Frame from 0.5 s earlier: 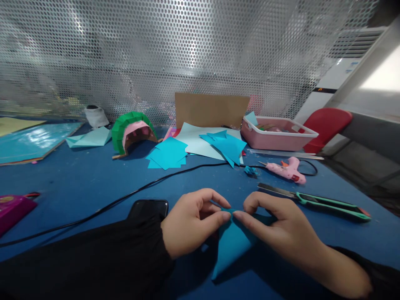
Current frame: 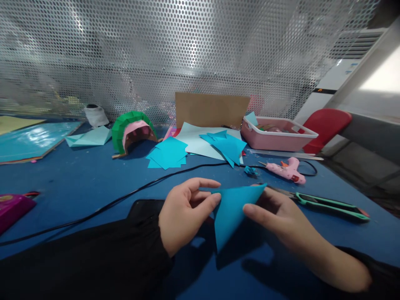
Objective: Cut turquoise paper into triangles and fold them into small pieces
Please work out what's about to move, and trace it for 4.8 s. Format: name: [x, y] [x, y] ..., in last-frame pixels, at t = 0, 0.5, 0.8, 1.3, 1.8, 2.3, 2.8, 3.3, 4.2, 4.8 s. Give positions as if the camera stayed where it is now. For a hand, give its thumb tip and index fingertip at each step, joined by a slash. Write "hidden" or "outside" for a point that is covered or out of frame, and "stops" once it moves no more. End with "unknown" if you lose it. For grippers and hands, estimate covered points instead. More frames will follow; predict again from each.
turquoise origami paper: [233, 208] [232, 206] [233, 204] [229, 210] [226, 204] [231, 235] [212, 202] [220, 210] [228, 184] [222, 199]
left hand: [225, 196]/[220, 188] [222, 191]/[215, 182] [221, 190]/[211, 176] [233, 217]/[216, 182] [228, 206]/[212, 182] [243, 229]/[235, 220] [210, 180]/[205, 189] [222, 187]/[214, 194] [214, 192]/[210, 188] [226, 212]/[221, 204]
right hand: [241, 205]/[238, 200] [235, 212]/[231, 211] [234, 211]/[240, 217] [238, 204]/[245, 214] [261, 174]/[255, 183] [232, 213]/[242, 226] [237, 203]/[249, 215] [235, 204]/[238, 213] [241, 188]/[242, 201] [235, 214]/[228, 183]

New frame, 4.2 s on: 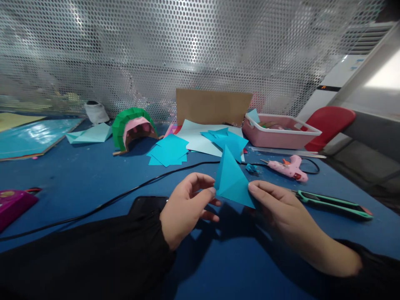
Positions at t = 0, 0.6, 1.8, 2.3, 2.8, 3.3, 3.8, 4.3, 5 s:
turquoise origami paper: [233, 181] [226, 197] [242, 187] [235, 173] [229, 173] [225, 179] [238, 189] [238, 201] [246, 195]
left hand: [218, 189]/[214, 185] [231, 209]/[225, 201] [218, 179]/[216, 176] [212, 171]/[206, 176] [205, 165]/[195, 183] [222, 185]/[205, 170] [232, 198]/[213, 174] [228, 219]/[221, 188] [241, 215]/[221, 177]
right hand: [246, 185]/[247, 199] [240, 212]/[232, 180] [264, 189]/[261, 179] [247, 181]/[250, 186] [250, 184]/[260, 197] [245, 190]/[259, 202] [237, 214]/[237, 217] [240, 215]/[239, 212] [244, 213]/[244, 223]

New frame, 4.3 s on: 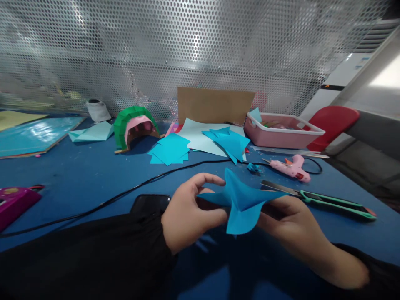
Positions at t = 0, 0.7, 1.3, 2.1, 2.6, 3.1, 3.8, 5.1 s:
turquoise origami paper: [241, 200] [248, 195] [251, 196] [252, 219] [238, 201] [239, 199] [234, 203] [234, 205]
left hand: [230, 218]/[223, 187] [243, 215]/[223, 176] [246, 216]/[222, 165] [231, 225]/[220, 164] [241, 228]/[239, 204] [233, 209]/[231, 215] [235, 208]/[233, 211] [235, 204]/[228, 210]
right hand: [243, 215]/[241, 211] [246, 212]/[246, 222] [244, 214]/[247, 226] [250, 223]/[248, 227] [241, 211]/[240, 209] [246, 200]/[253, 206] [244, 205]/[258, 213] [253, 195]/[258, 184]

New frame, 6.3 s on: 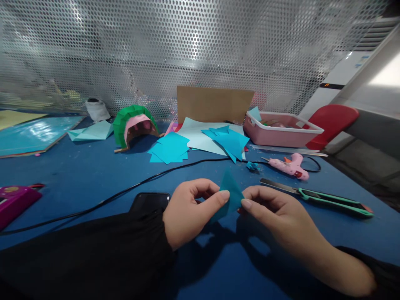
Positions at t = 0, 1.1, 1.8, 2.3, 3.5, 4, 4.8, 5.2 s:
turquoise origami paper: [229, 194] [231, 201] [232, 201] [232, 215] [226, 203] [225, 203] [227, 197] [230, 195]
left hand: [231, 195]/[221, 207] [231, 194]/[225, 199] [227, 183]/[222, 189] [233, 196]/[225, 190] [244, 219]/[231, 191] [241, 218]/[232, 196] [233, 207]/[221, 189] [230, 201]/[218, 188]
right hand: [240, 200]/[243, 208] [241, 206]/[247, 213] [248, 200]/[246, 203] [239, 216]/[234, 217] [237, 202]/[248, 213] [238, 202]/[249, 210] [238, 196]/[242, 201] [242, 189]/[247, 198]

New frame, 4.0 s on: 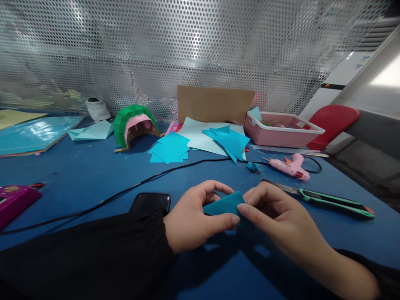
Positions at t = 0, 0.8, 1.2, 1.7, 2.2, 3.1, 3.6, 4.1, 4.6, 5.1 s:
turquoise origami paper: [227, 205] [229, 199] [232, 197] [234, 203] [232, 199] [235, 202] [235, 204] [238, 204] [238, 210] [237, 216]
left hand: [244, 221]/[234, 198] [235, 210]/[223, 191] [232, 203]/[219, 190] [236, 214]/[225, 195] [231, 202]/[220, 190] [233, 210]/[231, 194] [232, 213]/[233, 206] [236, 209]/[236, 211] [234, 204]/[240, 209] [233, 206]/[243, 211]
right hand: [240, 204]/[252, 212] [240, 198]/[244, 203] [244, 191]/[250, 200] [234, 216]/[240, 221] [247, 212]/[256, 217] [244, 201]/[243, 193] [247, 197]/[249, 193] [246, 203]/[247, 201] [256, 208]/[242, 213] [255, 215]/[242, 219]

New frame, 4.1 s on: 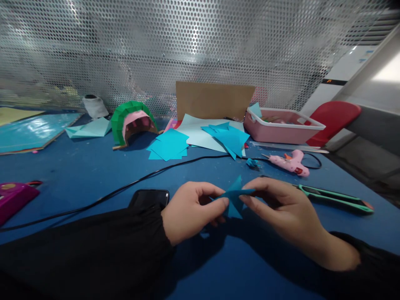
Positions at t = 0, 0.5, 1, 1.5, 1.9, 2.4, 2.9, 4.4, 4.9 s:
turquoise origami paper: [234, 197] [234, 204] [233, 209] [233, 211] [232, 214] [233, 199] [237, 207] [233, 195] [227, 210]
left hand: [232, 203]/[232, 205] [230, 197]/[236, 202] [230, 199]/[239, 205] [230, 200]/[236, 206] [233, 201]/[234, 209] [229, 191]/[233, 198] [235, 200]/[236, 210] [230, 194]/[221, 197] [229, 197]/[222, 181]
right hand: [242, 197]/[243, 195] [253, 202]/[238, 206] [251, 208]/[237, 212] [247, 214]/[237, 220] [247, 216]/[238, 222] [249, 200]/[250, 206] [235, 207]/[240, 215] [236, 197]/[237, 190] [243, 209]/[230, 213]

